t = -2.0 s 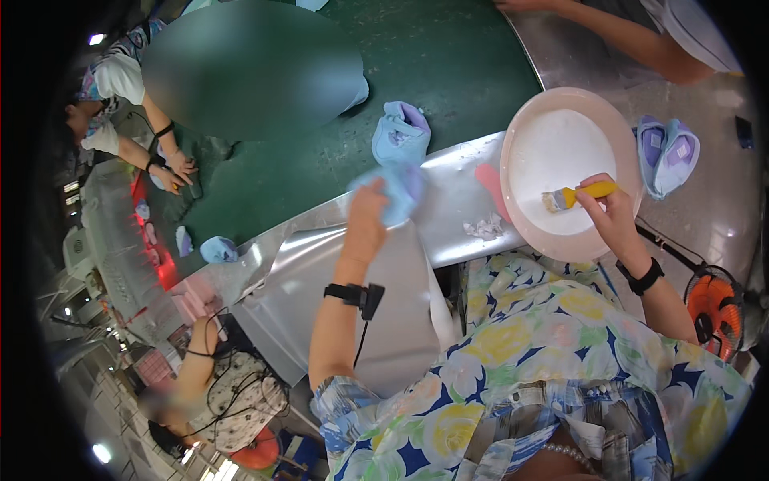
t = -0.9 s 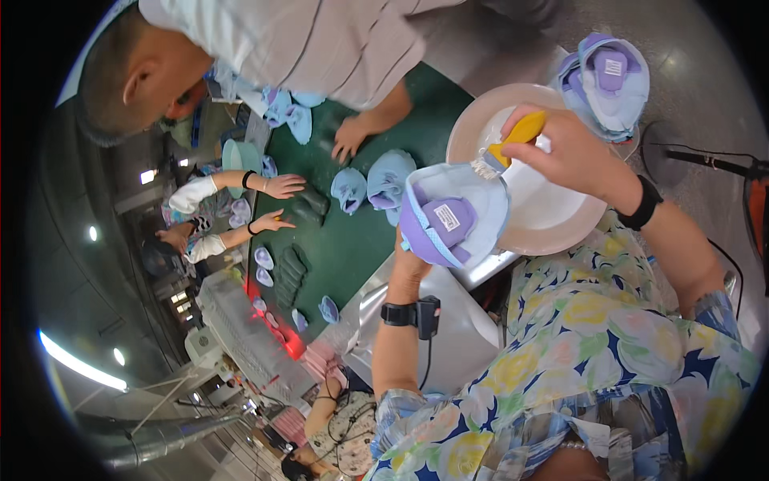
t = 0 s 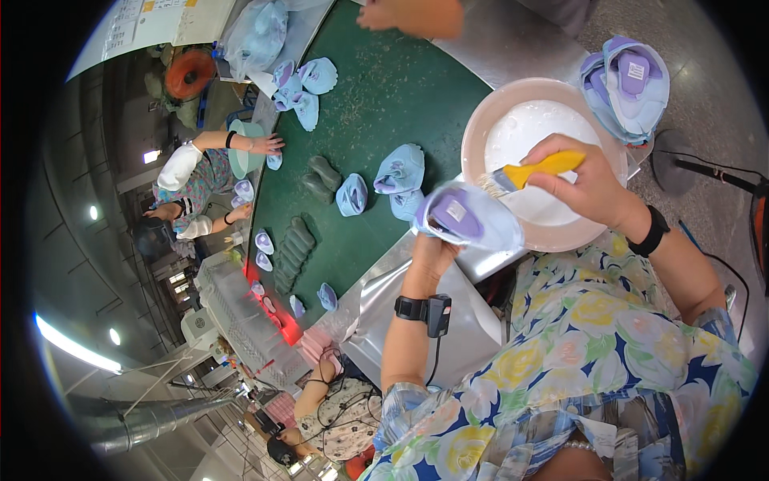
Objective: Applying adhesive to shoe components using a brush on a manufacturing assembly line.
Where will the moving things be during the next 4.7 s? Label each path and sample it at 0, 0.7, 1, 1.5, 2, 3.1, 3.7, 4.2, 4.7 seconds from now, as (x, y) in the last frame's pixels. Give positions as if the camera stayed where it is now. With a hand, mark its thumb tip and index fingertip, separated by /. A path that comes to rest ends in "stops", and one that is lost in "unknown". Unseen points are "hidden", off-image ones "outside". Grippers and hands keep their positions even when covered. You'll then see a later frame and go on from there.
yellow-handled glue brush: (535, 171) (528, 173) (530, 186) (495, 186) (509, 175) (552, 156) (550, 177) (517, 195) (525, 177)
blue and purple shoe upper: (469, 219) (491, 239) (469, 228) (436, 226) (311, 293) (326, 282) stops
blue and purple shoe upper: (351, 195) (351, 195) (351, 195) (351, 195) (351, 195) (464, 211) (476, 186) (508, 233) (492, 216)
left hand: (430, 202)/(443, 192) (463, 212)/(483, 204) (431, 210)/(452, 192) (411, 219)/(420, 200) (331, 286)/(324, 284) (451, 228)/(448, 215) (470, 197)/(453, 172) (499, 212)/(510, 199) (463, 198)/(476, 184)
right hand: (535, 182)/(535, 166) (524, 195)/(525, 180) (528, 198)/(525, 183) (501, 194)/(500, 183) (511, 167)/(511, 161) (548, 162)/(551, 151) (544, 171)/(549, 171) (516, 214)/(515, 201) (528, 194)/(526, 177)

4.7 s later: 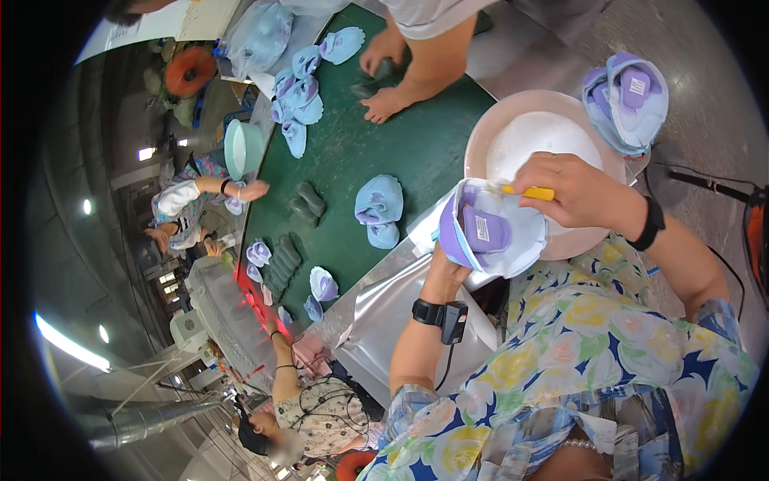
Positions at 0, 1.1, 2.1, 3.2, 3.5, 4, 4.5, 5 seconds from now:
yellow-handled glue brush: (526, 191) (537, 200) (559, 161) (532, 223) (530, 199) (542, 207) (525, 185) (540, 195)
blue and purple shoe upper: (490, 228) (318, 273) stops
blue and purple shoe upper: (379, 200) (379, 200) (452, 216) (500, 254) (494, 243) (484, 233) (440, 222) (308, 270)
left hand: (462, 209)/(474, 196) (341, 251)/(326, 247) (438, 236)/(427, 219) (482, 222)/(509, 218) (476, 224)/(500, 219) (451, 217)/(462, 203) (408, 234)/(412, 220) (326, 262)/(321, 263)
right hand: (529, 207)/(528, 191) (533, 190)/(538, 187) (561, 168)/(563, 161) (537, 225)/(536, 210) (528, 218)/(529, 206) (537, 220)/(539, 207) (522, 184)/(533, 182) (540, 185)/(547, 185)

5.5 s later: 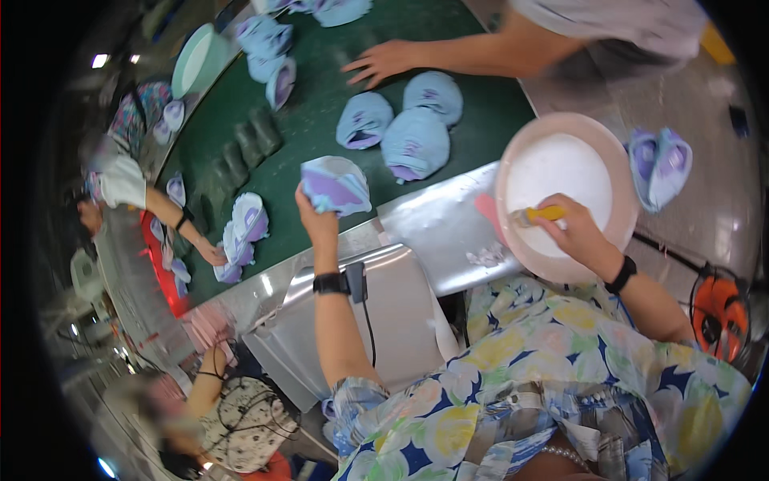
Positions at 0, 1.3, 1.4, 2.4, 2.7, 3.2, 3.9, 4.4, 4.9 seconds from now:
yellow-handled glue brush: (538, 215) (544, 252) (541, 247) (589, 211) (619, 207) (591, 238) (589, 224) (569, 193) (558, 188)
blue and purple shoe upper: (335, 186) (505, 223) (501, 221) (555, 213) (511, 197) (528, 256) (500, 230) (423, 193) (216, 275)
left hand: (329, 191)/(318, 184) (490, 242)/(489, 220) (486, 242)/(486, 223) (530, 227)/(553, 211) (493, 212)/(491, 185) (514, 243)/(535, 243) (475, 214)/(472, 204) (386, 204)/(392, 190) (228, 268)/(226, 256)
right hand: (543, 222)/(545, 215) (554, 250)/(541, 236) (551, 248)/(541, 235) (592, 204)/(584, 211) (622, 206)/(614, 201) (588, 258)/(590, 241) (585, 239)/(592, 227) (574, 189)/(575, 189) (563, 178)/(567, 181)

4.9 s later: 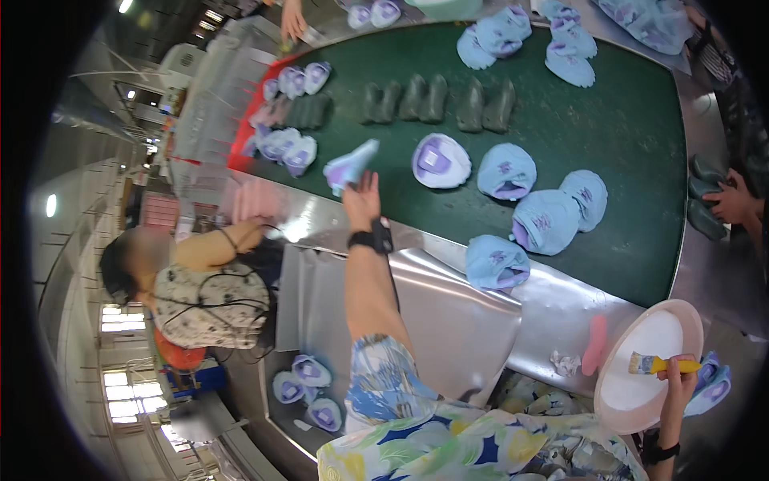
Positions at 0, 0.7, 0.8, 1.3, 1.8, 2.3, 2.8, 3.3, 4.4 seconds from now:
yellow-handled glue brush: (664, 364) (651, 388) (648, 389) (644, 397) (675, 395) (684, 402) (680, 394) (678, 379) (648, 374)
blue and purple shoe upper: (350, 167) (399, 163) stops
blue and purple shoe upper: (546, 221) (529, 217) (531, 218) (571, 256) (633, 325) (609, 346) (602, 373) (607, 329) (418, 159)
blue and purple shoe upper: (506, 172) (506, 172) (506, 172) (506, 172) (506, 172) (506, 172) (506, 172) (506, 172) (532, 185)
left hand: (366, 172)/(371, 160) (534, 237)/(540, 206) (546, 225)/(547, 197) (594, 248)/(592, 234) (650, 356)/(667, 314) (644, 335)/(649, 333) (635, 351)/(641, 355) (622, 308)/(627, 300) (535, 191)/(536, 170)
right hand: (674, 361)/(672, 365) (654, 386)/(656, 385) (647, 389)/(651, 387) (638, 403)/(644, 396) (681, 393)/(675, 391) (680, 410)/(685, 403) (670, 402)/(677, 395) (676, 384)/(679, 379) (648, 378)/(652, 375)

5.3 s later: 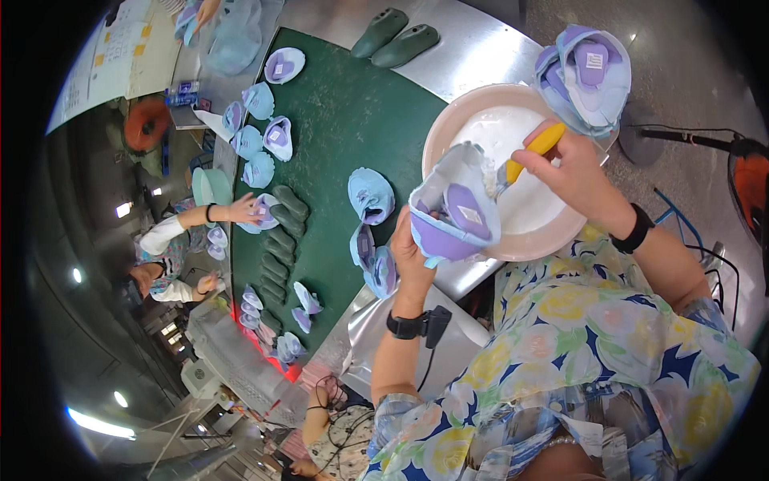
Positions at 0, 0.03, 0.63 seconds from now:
yellow-handled glue brush: (527, 155) (528, 159) (515, 216)
blue and purple shoe upper: (454, 207) (455, 202) (464, 227)
left hand: (437, 224)/(427, 203) (440, 221)/(429, 199) (443, 217)/(443, 207)
right hand: (522, 158)/(530, 148) (520, 162)/(530, 153) (515, 219)/(501, 210)

